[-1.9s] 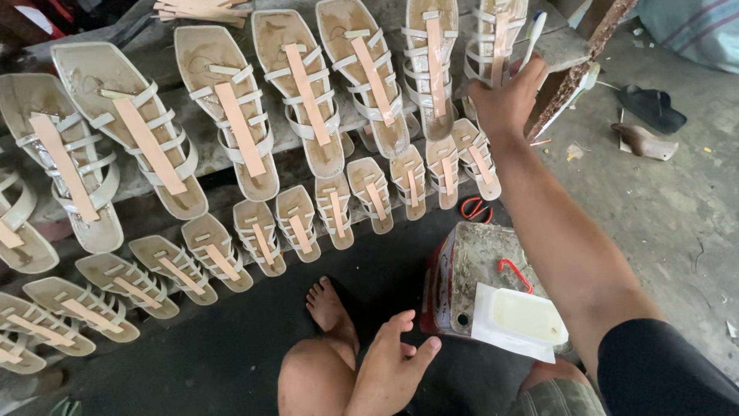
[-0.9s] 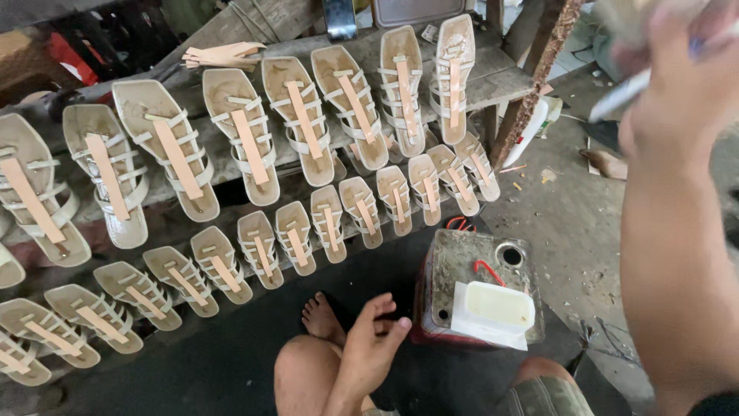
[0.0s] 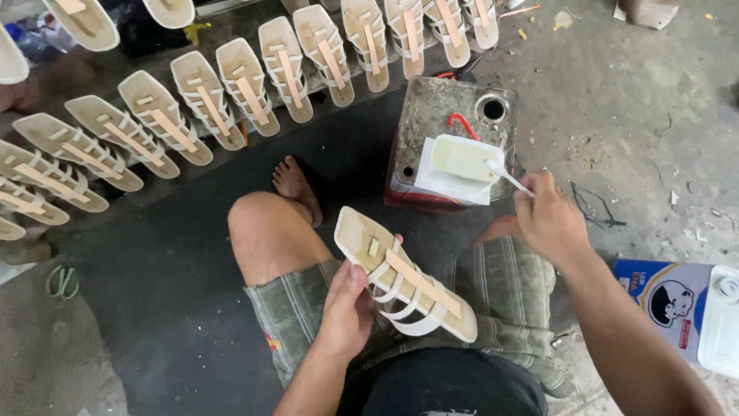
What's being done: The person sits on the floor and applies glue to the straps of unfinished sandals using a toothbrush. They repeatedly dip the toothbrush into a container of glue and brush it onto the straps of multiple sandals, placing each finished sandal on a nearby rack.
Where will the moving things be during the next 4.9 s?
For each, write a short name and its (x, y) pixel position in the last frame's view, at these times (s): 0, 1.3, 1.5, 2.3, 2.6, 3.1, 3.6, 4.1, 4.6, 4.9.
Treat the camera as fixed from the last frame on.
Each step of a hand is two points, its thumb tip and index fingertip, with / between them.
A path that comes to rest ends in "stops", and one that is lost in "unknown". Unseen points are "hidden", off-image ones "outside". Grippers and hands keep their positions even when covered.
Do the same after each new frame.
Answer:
blue and white toothbrush: (520, 187) (485, 281) (481, 301) (490, 316) (489, 311) (494, 316) (505, 294) (507, 294) (519, 312) (549, 324)
white strappy sandal: (404, 277) (424, 265) (422, 265) (428, 262) (440, 281) (457, 296) (468, 304) (467, 326) (465, 337) (460, 331)
left hand: (357, 269)/(384, 240) (453, 322)/(431, 297) (449, 322)/(426, 291) (456, 318)/(427, 278) (465, 341)/(430, 274) (471, 360)/(436, 268) (471, 358)/(451, 263) (456, 337)/(454, 249) (449, 320)/(452, 249) (427, 298)/(444, 246)
right hand: (511, 188)/(520, 178) (479, 285)/(479, 270) (480, 300)/(476, 287) (486, 318)/(485, 303) (490, 312)/(490, 296) (496, 315)/(498, 302) (499, 298)/(502, 284) (506, 299)/(515, 285) (522, 311)/(525, 294) (540, 303)/(534, 286)

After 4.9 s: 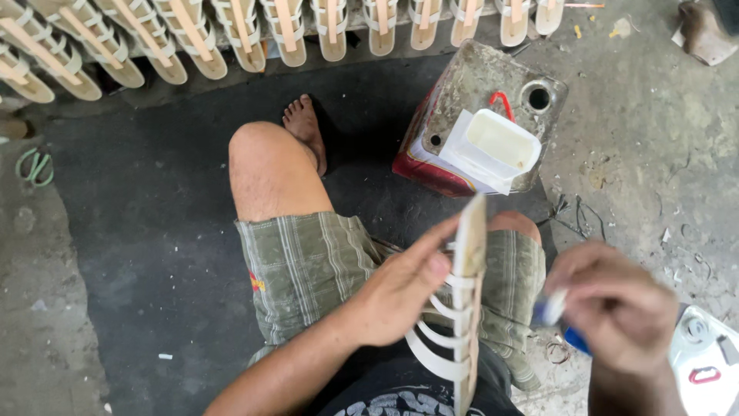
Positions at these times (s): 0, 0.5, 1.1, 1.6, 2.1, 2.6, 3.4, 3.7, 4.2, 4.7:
blue and white toothbrush: (560, 319) (566, 172) (509, 272) (509, 281) (512, 278) (510, 295) (514, 288) (498, 313) (572, 170) (536, 240)
white strappy sandal: (464, 306) (435, 289) (467, 298) (470, 299) (473, 303) (473, 304) (476, 310) (454, 298) (444, 301) (447, 285)
left hand: (443, 264)/(464, 217) (399, 238)/(415, 214) (451, 281)/(448, 223) (459, 283)/(456, 223) (463, 291)/(461, 230) (461, 290)/(459, 228) (458, 292)/(460, 231) (415, 257)/(437, 217) (412, 288)/(430, 215) (428, 286)/(416, 196)
right hand: (555, 295)/(554, 278) (523, 158)/(521, 151) (507, 273)/(505, 255) (512, 282)/(517, 270) (517, 283)/(521, 268) (512, 299)/(517, 284) (522, 289)/(526, 276) (491, 316)/(486, 304) (526, 148)/(526, 142) (530, 245)/(526, 235)

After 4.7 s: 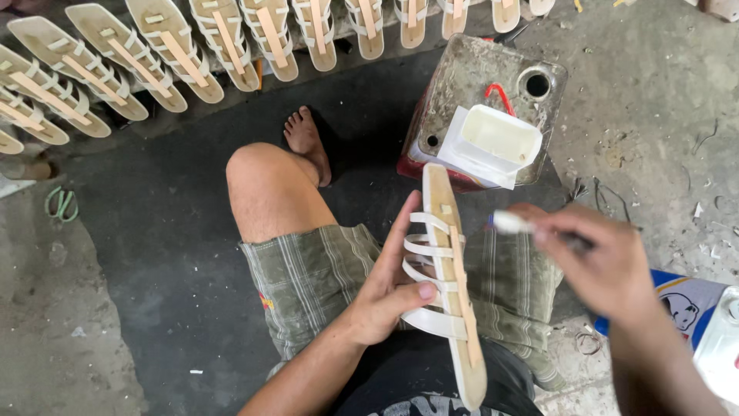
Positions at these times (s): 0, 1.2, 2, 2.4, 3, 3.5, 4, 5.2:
blue and white toothbrush: (540, 230) (514, 289) (516, 305) (523, 291) (524, 317) (521, 327) (520, 335) (587, 284)
white strappy sandal: (450, 285) (450, 264) (464, 290) (476, 295) (467, 290) (463, 286) (452, 278) (472, 230)
left hand: (430, 289)/(412, 199) (462, 315)/(398, 205) (451, 293)/(413, 202) (462, 336)/(425, 209) (464, 353)/(411, 204) (463, 350)/(405, 202) (455, 327)/(391, 195) (479, 263)/(471, 204)
right hand: (536, 235)/(531, 225) (511, 292)/(508, 278) (518, 301)/(519, 289) (528, 292)/(532, 277) (530, 319)/(531, 301) (532, 331)/(532, 312) (529, 337)/(525, 315) (522, 260)/(541, 251)

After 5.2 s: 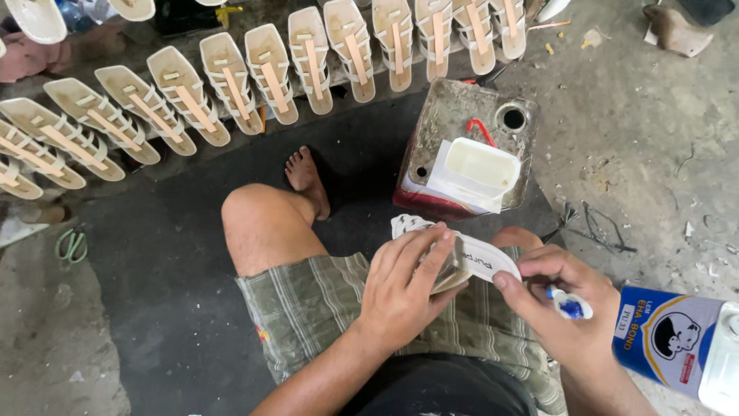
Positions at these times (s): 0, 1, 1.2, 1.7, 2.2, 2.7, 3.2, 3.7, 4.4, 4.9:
blue and white toothbrush: (563, 300) (522, 229) (504, 297) (495, 288) (499, 287) (495, 308) (494, 318) (506, 295) (511, 256) (513, 275)
white strappy sandal: (455, 254) (421, 255) (429, 257) (431, 257) (432, 256) (434, 257) (445, 264) (469, 289) (476, 322) (469, 321)
left hand: (465, 286)/(450, 230) (421, 287)/(413, 281) (432, 297)/(434, 297) (437, 295)/(447, 305) (438, 296)/(449, 304) (444, 301)/(446, 302) (447, 303)/(449, 297) (465, 325)/(455, 278) (462, 326)/(461, 245) (459, 318)/(454, 232)
right hand: (504, 281)/(520, 272) (526, 238)/(516, 225) (502, 306)/(495, 283) (501, 295)/(499, 277) (504, 296)/(504, 277) (494, 318)/(494, 299) (495, 326)/(495, 309) (508, 306)/(510, 292) (513, 266)/(518, 253) (518, 277)/(523, 264)

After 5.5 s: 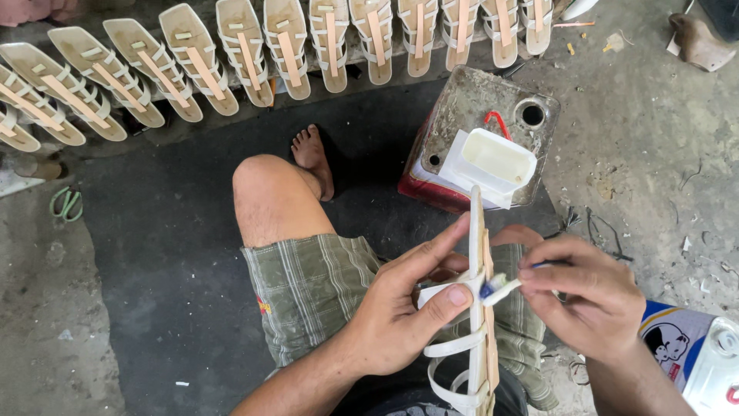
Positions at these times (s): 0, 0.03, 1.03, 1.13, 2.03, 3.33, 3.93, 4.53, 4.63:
blue and white toothbrush: (520, 281) (519, 284) (559, 294) (536, 288) (575, 205) (504, 310) (515, 310) (522, 318) (521, 321)
white strappy sandal: (477, 305) (476, 305) (443, 303) (444, 297) (432, 302) (459, 314) (467, 314) stops
left hand: (467, 294)/(464, 220) (467, 293)/(463, 219) (405, 266)/(415, 216) (409, 281)/(407, 221) (405, 253)/(420, 258) (440, 286)/(446, 277) (448, 317)/(446, 265) (455, 325)/(446, 266) (455, 325)/(446, 266)
right hand: (526, 283)/(533, 271) (525, 285)/(532, 273) (559, 306)/(552, 285) (538, 299)/(535, 279) (535, 183)/(533, 175) (510, 318)/(511, 304) (520, 315)/(522, 303) (526, 320)/(525, 305) (525, 320)/(527, 307)

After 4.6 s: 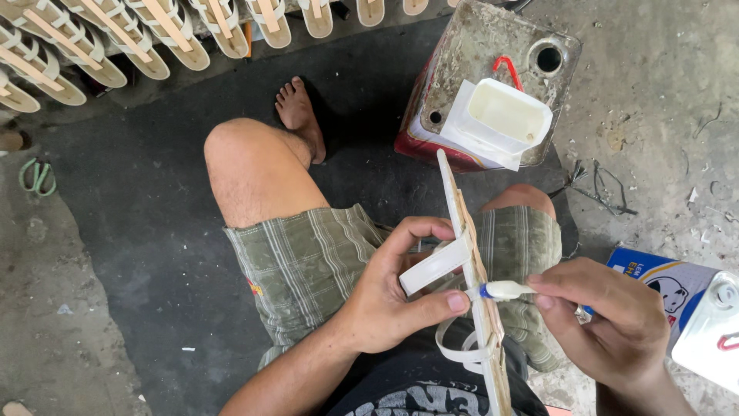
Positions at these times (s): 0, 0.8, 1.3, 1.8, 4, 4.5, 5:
blue and white toothbrush: (533, 292) (529, 316) (524, 324) (605, 341) hidden (539, 173) (574, 169)
white strappy sandal: (475, 285) (465, 280) (459, 274) (419, 311) outside outside hidden
white strappy sandal: hidden hidden hidden hidden hidden (466, 145) (434, 251)
left hand: (462, 301)/(452, 234) (458, 305)/(439, 236) (456, 303)/(432, 237) (416, 244)/(465, 240) (445, 78)/(419, 58) (421, 170)/(442, 70) (389, 215)/(420, 192)
right hand: (537, 291)/(541, 277) (537, 323)/(535, 308) (536, 325)/(535, 309) (532, 318)/(578, 313) unknown

